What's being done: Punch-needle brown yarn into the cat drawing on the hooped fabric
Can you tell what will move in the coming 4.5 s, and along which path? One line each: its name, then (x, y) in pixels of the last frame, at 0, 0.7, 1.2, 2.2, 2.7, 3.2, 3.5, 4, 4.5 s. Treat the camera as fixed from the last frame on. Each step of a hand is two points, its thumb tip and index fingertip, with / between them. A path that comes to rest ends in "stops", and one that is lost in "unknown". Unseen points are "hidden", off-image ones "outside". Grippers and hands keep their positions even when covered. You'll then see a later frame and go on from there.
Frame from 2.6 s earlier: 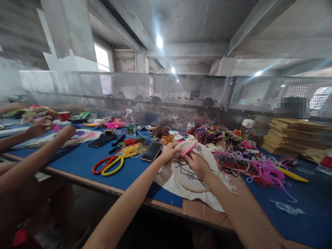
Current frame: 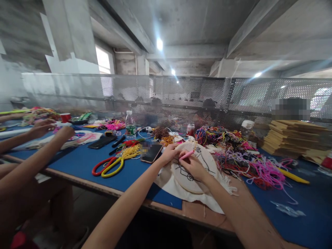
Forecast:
pink punch needle: (187, 156) (192, 153) (194, 152) (193, 153) (190, 155) (190, 163) (189, 156) (192, 151) (194, 150)
right hand: (181, 159)/(180, 160) (184, 159)/(186, 157) (186, 159)/(187, 156) (185, 160)/(186, 157) (184, 161)/(184, 161) (183, 163)/(181, 162) (182, 162)/(182, 161) (186, 156)/(186, 157) (187, 154)/(187, 156)

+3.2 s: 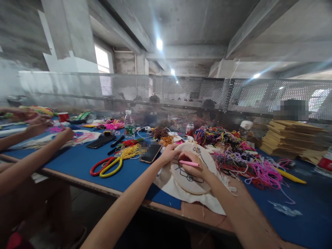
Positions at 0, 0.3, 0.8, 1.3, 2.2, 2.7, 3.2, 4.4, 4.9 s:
pink punch needle: (189, 163) (188, 156) (191, 151) (193, 150) (194, 149) (194, 149) (195, 151) (192, 151) (184, 157)
right hand: (182, 163)/(180, 162) (181, 162)/(181, 161) (185, 156)/(185, 158) (186, 154)/(186, 156) (188, 152)/(187, 154) (187, 153)/(187, 153) (184, 154)/(186, 155) (184, 157)/(186, 156) (180, 162)/(181, 161)

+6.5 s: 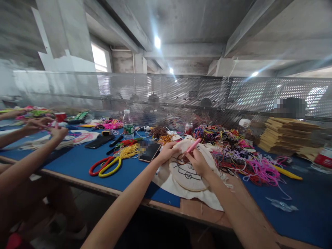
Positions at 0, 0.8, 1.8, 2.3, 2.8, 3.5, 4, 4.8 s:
pink punch needle: (192, 147) (182, 154) (191, 146) (191, 146) (185, 153) (192, 145) stops
right hand: (185, 152)/(186, 152) (178, 161)/(179, 159) (185, 151)/(186, 152) (185, 152)/(186, 153) (180, 159)/(181, 158) (185, 151)/(186, 151) (184, 154)/(184, 151) (186, 152)/(185, 152)

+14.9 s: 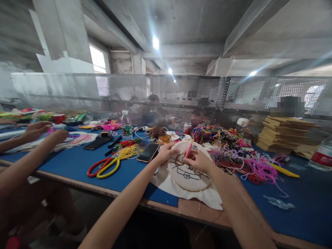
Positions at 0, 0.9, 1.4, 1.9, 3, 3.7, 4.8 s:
pink punch needle: (188, 151) (192, 146) (187, 154) (194, 145) (192, 145) (189, 154) (192, 146)
right hand: (184, 159)/(184, 158) (187, 152)/(187, 155) (184, 160)/(184, 160) (187, 151)/(189, 153) (187, 151)/(188, 152) (185, 161)/(184, 160) (187, 150)/(187, 152)

